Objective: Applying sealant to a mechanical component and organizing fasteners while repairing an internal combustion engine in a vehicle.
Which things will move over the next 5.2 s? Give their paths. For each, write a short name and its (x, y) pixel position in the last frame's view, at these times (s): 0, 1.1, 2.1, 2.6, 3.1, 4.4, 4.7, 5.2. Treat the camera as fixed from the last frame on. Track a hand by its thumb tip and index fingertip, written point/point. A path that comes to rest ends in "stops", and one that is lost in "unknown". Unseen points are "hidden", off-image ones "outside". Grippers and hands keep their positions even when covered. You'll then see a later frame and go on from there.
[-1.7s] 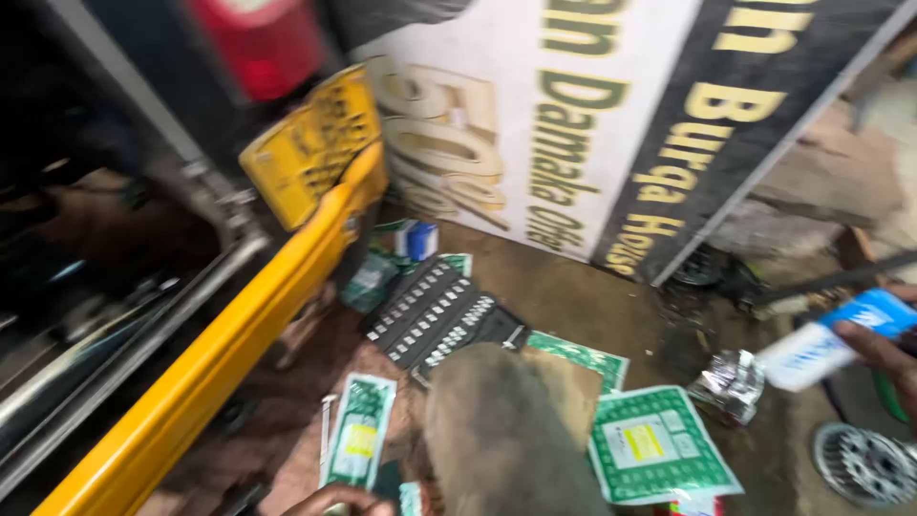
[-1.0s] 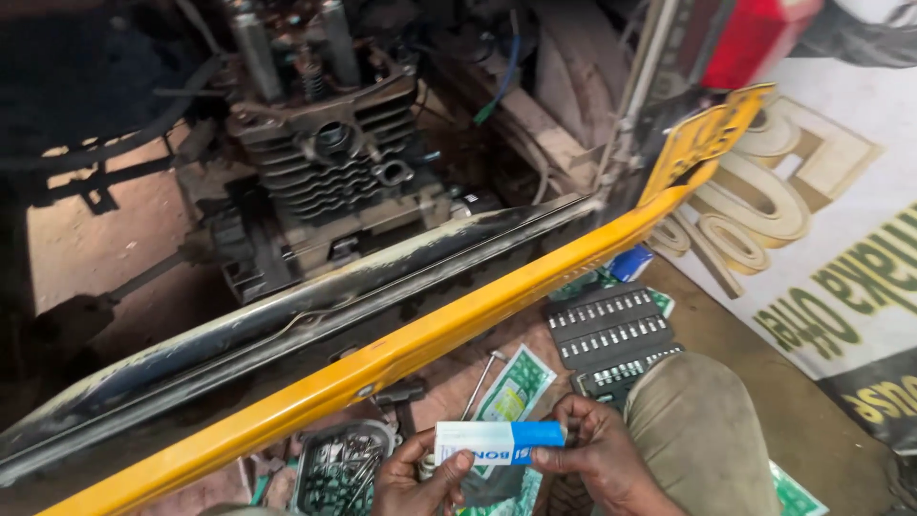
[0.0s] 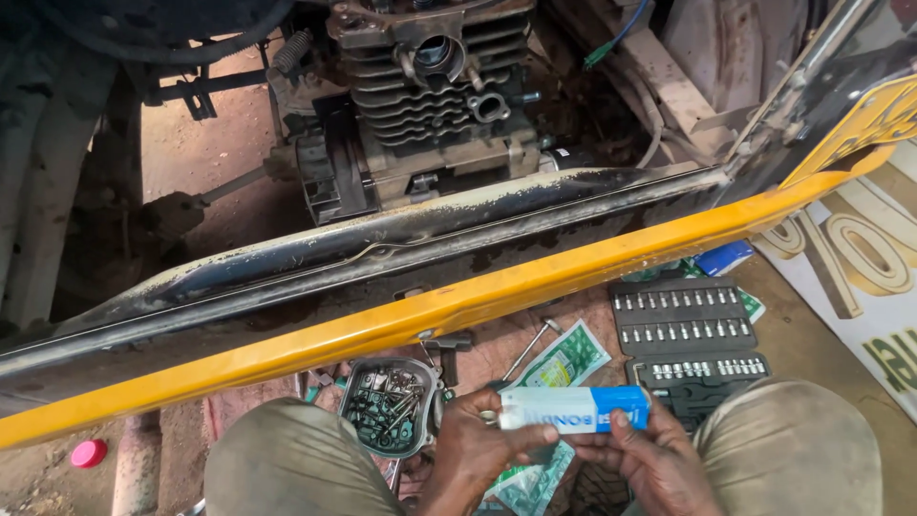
blue and white sealant carton: (573, 410) (643, 330) (652, 309) stops
blue and white sealant tube: hidden (547, 420) (534, 439) (541, 426) (584, 382) (558, 418) stops
small white tube cap: hidden (500, 409) (513, 402) (521, 410) (529, 417) (602, 403) stops
silver cylindrical engine part: (489, 419) (499, 468) (496, 456) (506, 451) (494, 423) (518, 439) (519, 439) hidden
left hand: (550, 437)/(524, 425) (533, 407)/(540, 401) (529, 405)/(538, 408) (528, 401)/(538, 386) (530, 415)/(511, 413) (557, 448)/(556, 440) (557, 451)/(557, 441) (544, 436)/(546, 433)
right hand: (613, 418)/(602, 403) (602, 409)/(609, 359) (530, 465)/(517, 465) (539, 445)/(530, 451) (562, 411)/(549, 416) (600, 419)/(598, 393) (597, 419)/(596, 395) (608, 411)/(600, 390)

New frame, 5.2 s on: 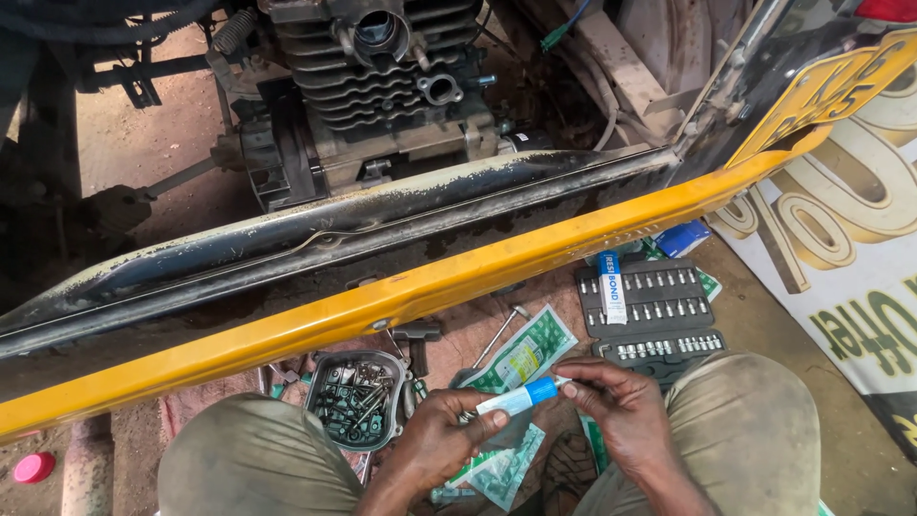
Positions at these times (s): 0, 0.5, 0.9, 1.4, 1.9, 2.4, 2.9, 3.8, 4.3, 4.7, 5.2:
blue and white sealant tube: (519, 398) (519, 402) (523, 405) (510, 378) (562, 365) (560, 392) (536, 403) stops
small white tube cap: (563, 381) (566, 382) (574, 371) (584, 356) hidden hidden hidden hidden hidden hidden hidden
silver cylindrical engine part: hidden hidden hidden hidden (475, 472) (475, 402) (473, 396) (477, 392) stops
left hand: (504, 418)/(506, 415) (501, 416)/(501, 429) (519, 423)/(519, 426) (499, 399)/(508, 391) (509, 430)/(494, 391) (494, 427)/(487, 375) (489, 409)/(485, 378) (488, 402)/(478, 368) (483, 391)/(484, 377) (477, 382)/(488, 374) (471, 380)/(478, 371)
right hand: (566, 390)/(559, 370) (567, 397)/(562, 373) (567, 385)/(557, 375) (590, 358)/(580, 343) (568, 359)/(547, 360) (563, 402)/(551, 396) (542, 416)/(535, 393) (543, 421)/(536, 402) (550, 419)/(539, 400) stops

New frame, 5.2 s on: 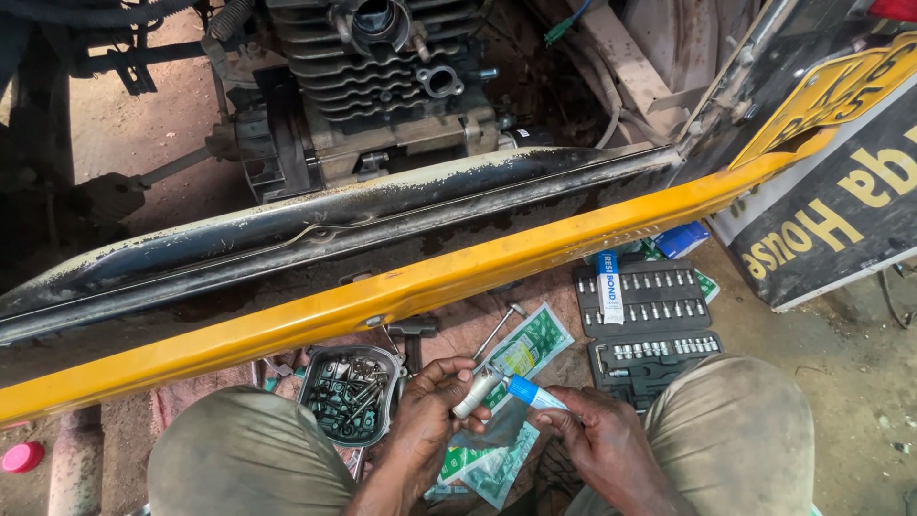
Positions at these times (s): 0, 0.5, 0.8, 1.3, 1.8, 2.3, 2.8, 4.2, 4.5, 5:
blue and white sealant tube: (536, 396) (534, 395) (533, 397) (541, 400) (503, 386) (492, 391) (498, 403) (499, 409) (512, 416) (564, 380)
silver cylindrical engine part: (477, 393) (476, 396) (474, 395) (468, 383) (480, 373) (470, 362) (474, 374) (477, 379) (482, 389) (501, 394)
left hand: (468, 375)/(475, 366) (462, 372)/(473, 365) (459, 368)/(473, 361) (455, 364)/(469, 358) (503, 398)/(508, 384) (512, 408)/(500, 376) (502, 422)/(499, 386) (500, 432)/(496, 397) (502, 430)/(498, 405) (475, 412)/(480, 420)
right hand: (548, 413)/(538, 394) (549, 414)/(539, 393) (549, 415)/(538, 392) (546, 415)/(537, 399) (512, 416)/(507, 405) (562, 390)/(563, 370) (534, 411)/(521, 396) (524, 393)/(523, 378) (527, 396)/(531, 386) (560, 396)/(560, 345)

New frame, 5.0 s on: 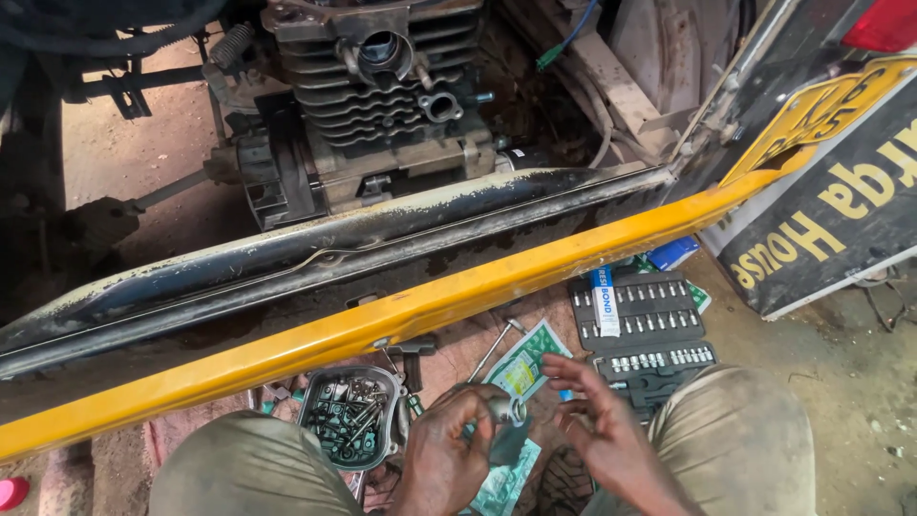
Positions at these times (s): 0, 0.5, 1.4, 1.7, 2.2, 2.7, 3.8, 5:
blue and white sealant tube: (566, 396) (561, 413) (551, 417) (548, 418) (551, 422) (551, 427) (551, 420) (546, 419)
silver cylindrical engine part: (504, 411) (495, 410) (485, 414) (476, 411) (476, 411) (481, 418) (491, 411) (477, 413)
left hand: (479, 430)/(484, 439) (483, 416)/(475, 421) (465, 422)/(474, 414) (476, 426)/(485, 402) (478, 430)/(488, 399) (486, 442)/(492, 401) (480, 408)/(492, 396) (462, 388)/(484, 414)
right hand: (563, 413)/(561, 361) (568, 446)/(517, 400) (547, 450)/(499, 397) (556, 441)/(507, 402) (558, 439)/(507, 406) (560, 437)/(509, 400) (561, 441)/(510, 388) (553, 458)/(497, 423)

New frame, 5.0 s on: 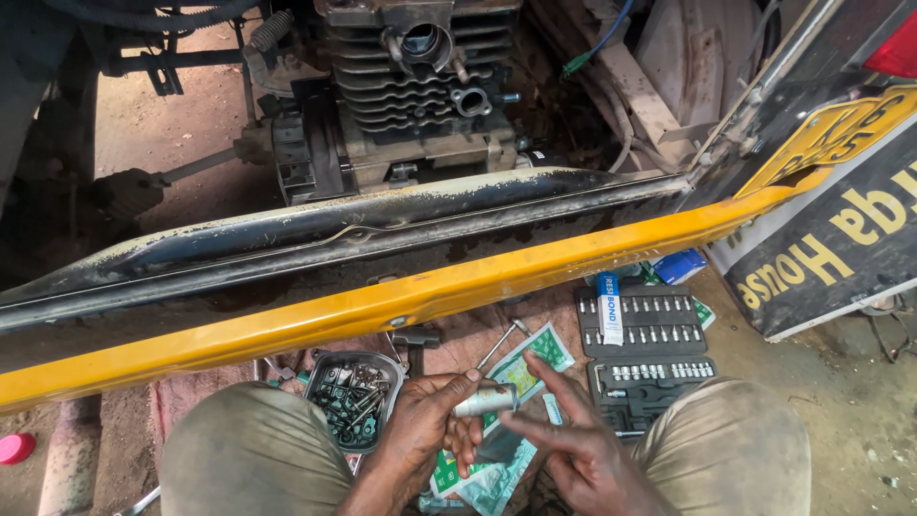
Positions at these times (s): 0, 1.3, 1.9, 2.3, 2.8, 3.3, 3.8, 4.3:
blue and white sealant tube: (553, 410) hidden hidden (555, 425) (553, 411) (553, 408) (561, 430) (554, 425)
left hand: (473, 374)/(492, 401) (485, 391)/(500, 391) (467, 372)/(494, 391) (464, 371)/(493, 392) (465, 374)/(492, 392) (465, 373)/(493, 393) (468, 374)/(496, 390) (486, 398)/(492, 372)
right hand: (557, 448)/(506, 409) (557, 462)/(511, 395) (546, 462)/(505, 382) (558, 449)/(523, 374) (564, 455)/(511, 399) (570, 460)/(518, 395) (555, 452)/(513, 388) (544, 464)/(528, 374)

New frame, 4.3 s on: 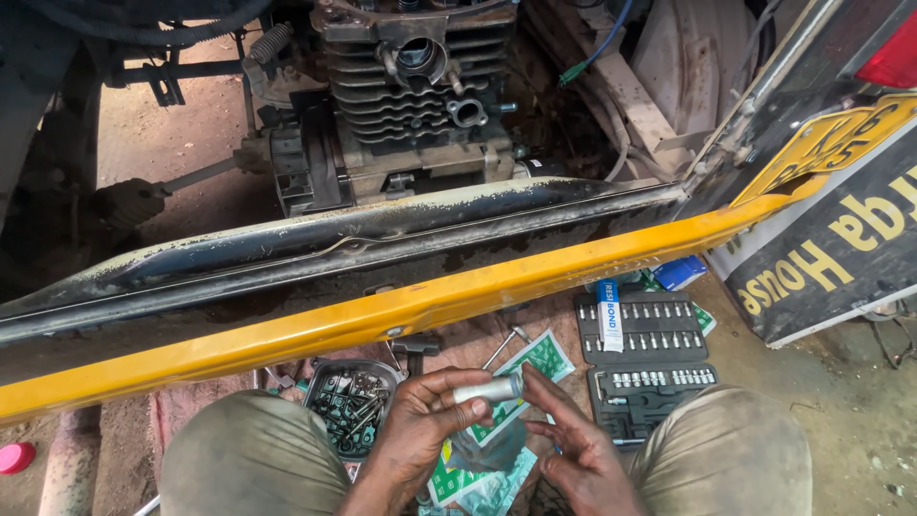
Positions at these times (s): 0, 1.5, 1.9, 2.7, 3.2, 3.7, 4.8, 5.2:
silver cylindrical engine part: (487, 390) hidden hidden (576, 44) outside outside outside outside
left hand: (484, 404)/(490, 378) (571, 217)/(588, 169) (633, 48)/outside outside outside outside outside outside

